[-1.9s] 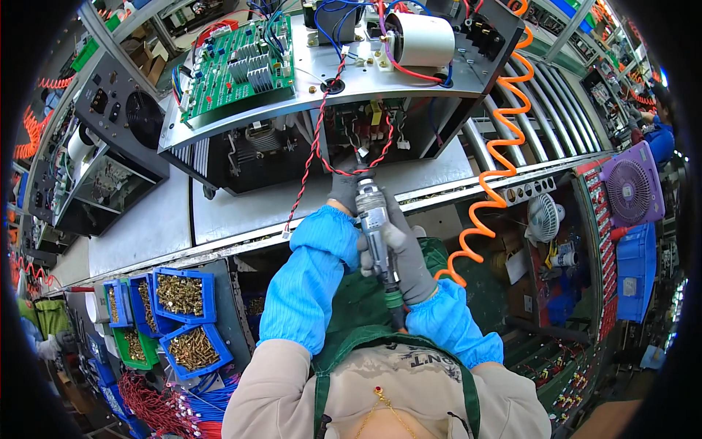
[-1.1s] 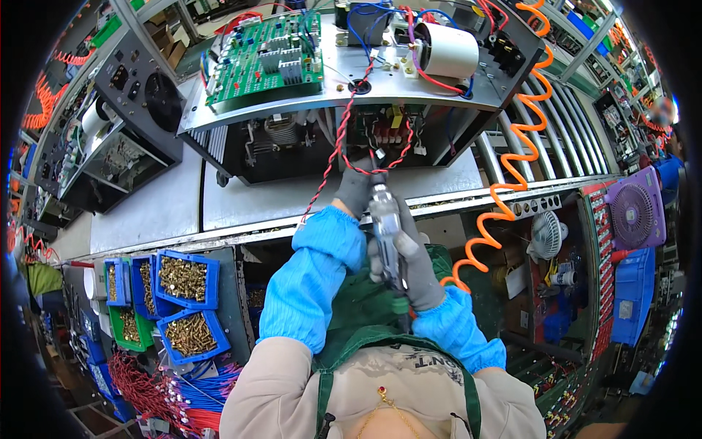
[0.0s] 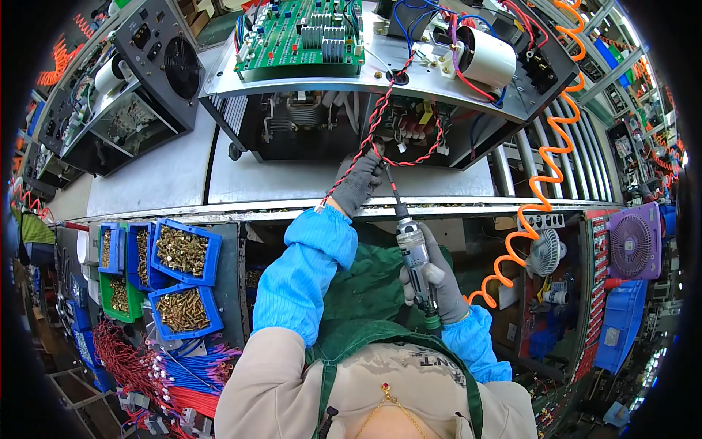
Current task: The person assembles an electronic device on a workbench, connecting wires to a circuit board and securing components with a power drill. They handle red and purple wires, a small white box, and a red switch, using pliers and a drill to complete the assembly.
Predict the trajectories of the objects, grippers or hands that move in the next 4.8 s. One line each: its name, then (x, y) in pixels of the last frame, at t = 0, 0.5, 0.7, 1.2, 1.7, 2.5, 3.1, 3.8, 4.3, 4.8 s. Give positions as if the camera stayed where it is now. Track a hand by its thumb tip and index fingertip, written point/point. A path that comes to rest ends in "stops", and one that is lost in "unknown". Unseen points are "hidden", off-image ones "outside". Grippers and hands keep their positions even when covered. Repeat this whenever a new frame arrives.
pneumatic screwdriver drill: (416, 258) (416, 257) (412, 256) (413, 229) (406, 227) (417, 254) (418, 259) (420, 260) (429, 241) (420, 232)
left hand: (380, 158)/(381, 167) (380, 148)/(378, 164) (375, 144)/(378, 157) (401, 156)/(402, 153) (399, 176)/(400, 164) (379, 157)/(382, 162) (376, 156)/(381, 162) (380, 157)/(382, 161) (400, 166)/(392, 163) (396, 158)/(392, 158)
right hand: (428, 267)/(420, 230) (431, 264)/(418, 230) (420, 262)/(419, 226) (411, 233)/(423, 196) (417, 221)/(414, 194) (424, 261)/(425, 225) (422, 269)/(423, 229) (434, 267)/(423, 231) (437, 244)/(434, 211) (425, 238)/(428, 203)

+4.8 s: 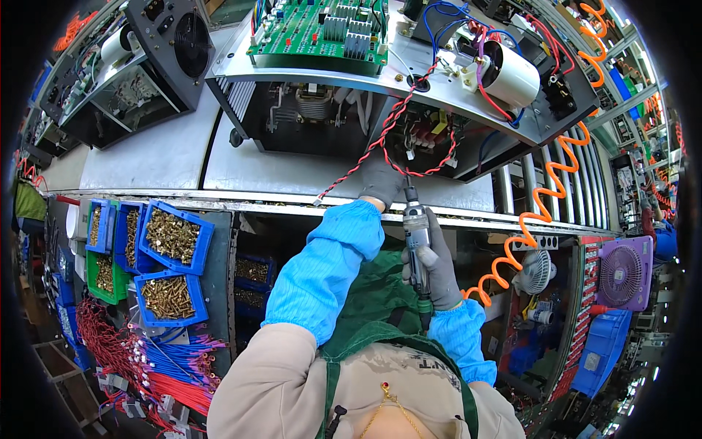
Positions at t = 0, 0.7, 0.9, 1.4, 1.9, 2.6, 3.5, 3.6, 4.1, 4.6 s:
pneumatic screwdriver drill: (418, 241) (410, 234) (404, 235) (399, 235) (436, 269) (440, 269) (444, 252) (442, 252) (442, 241) (431, 241)
left hand: (400, 162)/(396, 162) (404, 168)/(400, 166) (401, 168)/(397, 166) (392, 176)/(393, 183) (407, 160)/(408, 171) (428, 176)/(420, 182) (409, 173)/(410, 170) stops
right hand: (423, 249)/(429, 213) (408, 239)/(423, 203) (409, 233)/(416, 203) (403, 234)/(412, 204) (441, 279)/(444, 242) (459, 276)/(437, 245) (452, 257)/(448, 225) (452, 255)/(448, 225) (451, 245)/(449, 213) (438, 241)/(438, 217)

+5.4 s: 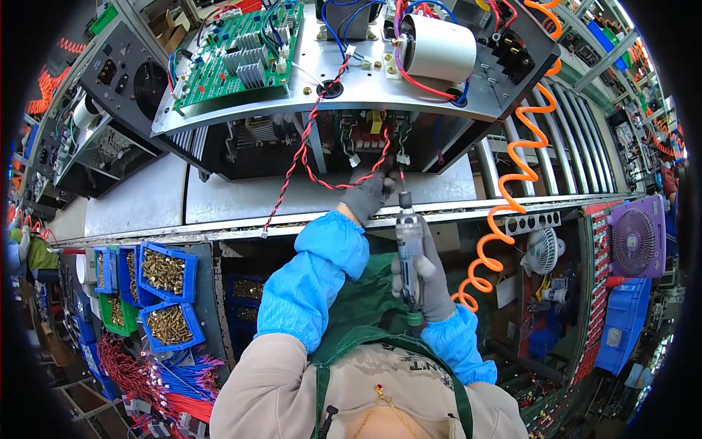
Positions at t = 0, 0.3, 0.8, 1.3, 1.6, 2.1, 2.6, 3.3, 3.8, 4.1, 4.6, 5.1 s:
pneumatic screwdriver drill: (409, 250) (429, 262) (429, 266) (429, 268) (430, 269) (438, 265) (439, 266) (423, 250) (424, 241) (427, 234) (423, 235) (406, 240)
left hand: (390, 178)/(390, 171) (392, 159)/(392, 160) (395, 165)/(399, 172) (396, 169)/(398, 170) (398, 169)/(399, 174) (403, 158)/(397, 165) (414, 153)/(387, 162) (424, 151)/(405, 155) (433, 156)/(413, 162) (397, 159)/(400, 173) (418, 141)/(425, 144) (418, 159)/(420, 158)
right hand: (422, 257)/(419, 221) (438, 272)/(437, 234) (432, 280)/(431, 237) (442, 277)/(429, 238) (445, 279)/(430, 240) (453, 274)/(439, 235) (451, 275)/(442, 235) (430, 263)/(428, 218) (438, 243)/(425, 205) (462, 235)/(418, 226) (448, 236)/(413, 219) (417, 237)/(412, 204)

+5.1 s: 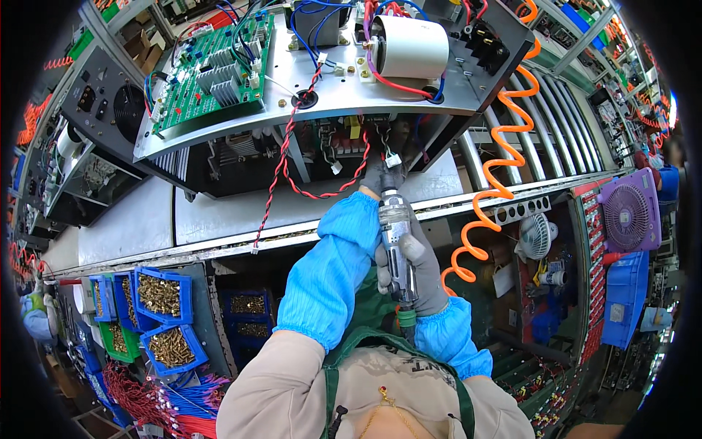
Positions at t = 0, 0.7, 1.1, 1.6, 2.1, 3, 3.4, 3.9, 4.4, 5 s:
pneumatic screwdriver drill: (397, 241) (422, 272) (423, 273) (432, 277) (447, 267) (402, 245) (404, 244) (414, 240) (408, 239) (391, 241)
left hand: (402, 159)/(404, 158) (380, 166)/(385, 169) (381, 166)/(387, 167) (392, 171)/(398, 175) (419, 144)/(410, 146) (413, 159)/(390, 166) (414, 158)/(391, 163) (400, 153)/(390, 164) (385, 160)/(393, 164) (392, 173)/(395, 172)
right hand: (407, 237)/(399, 205) (432, 283)/(427, 241) (426, 284)/(425, 241) (449, 283)/(427, 247) (451, 273)/(447, 236) (413, 246)/(411, 208) (422, 245)/(410, 209) (451, 225)/(409, 227) (445, 227)/(405, 231) (414, 231)/(389, 232)

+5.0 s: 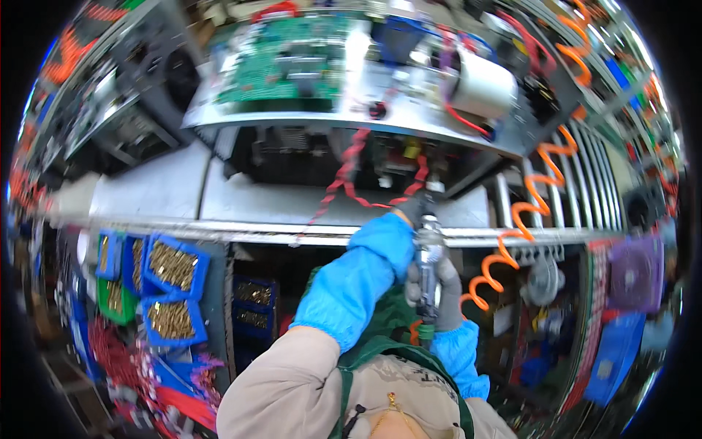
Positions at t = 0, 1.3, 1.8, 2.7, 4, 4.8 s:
pneumatic screwdriver drill: (429, 261) (528, 271) (536, 265) (557, 249) hidden hidden
metal device chassis with twisted red wires: (373, 108) (373, 108) (417, 97) (536, 118) (637, 158) (637, 158)
metal device chassis with green circuit board: (126, 99) (126, 99) (126, 99) (126, 99) (146, 87) (319, 71)
left hand: (430, 198)/(433, 198) (138, 181)/(128, 173) (175, 97)/(196, 89) (430, 167)/(399, 140) (180, 90)/(168, 83) (213, 119)/(221, 114)
right hand: (446, 258)/(420, 253) (515, 276)/(522, 276) (557, 131)/(572, 122) (670, 250)/(670, 244) (481, 144)/(481, 133) (423, 105)/(429, 98)

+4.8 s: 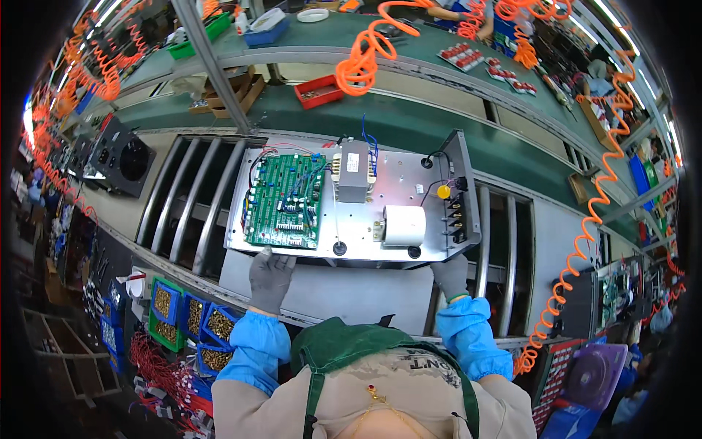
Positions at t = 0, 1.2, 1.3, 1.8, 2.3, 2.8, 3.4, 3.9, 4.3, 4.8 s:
metal device chassis with green circuit board: (353, 206) (390, 257) stops
small circuit board with red components: (496, 76) (495, 75) (494, 73) (490, 85) (524, 151) (544, 162) (514, 192) (454, 238) hidden hidden
left hand: (267, 250)/(273, 246) (324, 238)/(322, 226) (326, 236)/(325, 223) (379, 204)/(381, 190) (479, 227)/(478, 216) (476, 196)/(469, 194) (478, 186)/(472, 176) (290, 294)/(297, 282) (247, 327)/(249, 322) (167, 302)/(163, 298)
right hand: (430, 254)/(438, 243) (489, 81)/(496, 72) (488, 79)/(496, 71) (484, 94)/(489, 79) (520, 169)/(526, 131) (532, 178)/(548, 147) (499, 205)/(503, 183) (441, 221)/(458, 239) (462, 219)/(459, 230) (463, 236)/(466, 221)

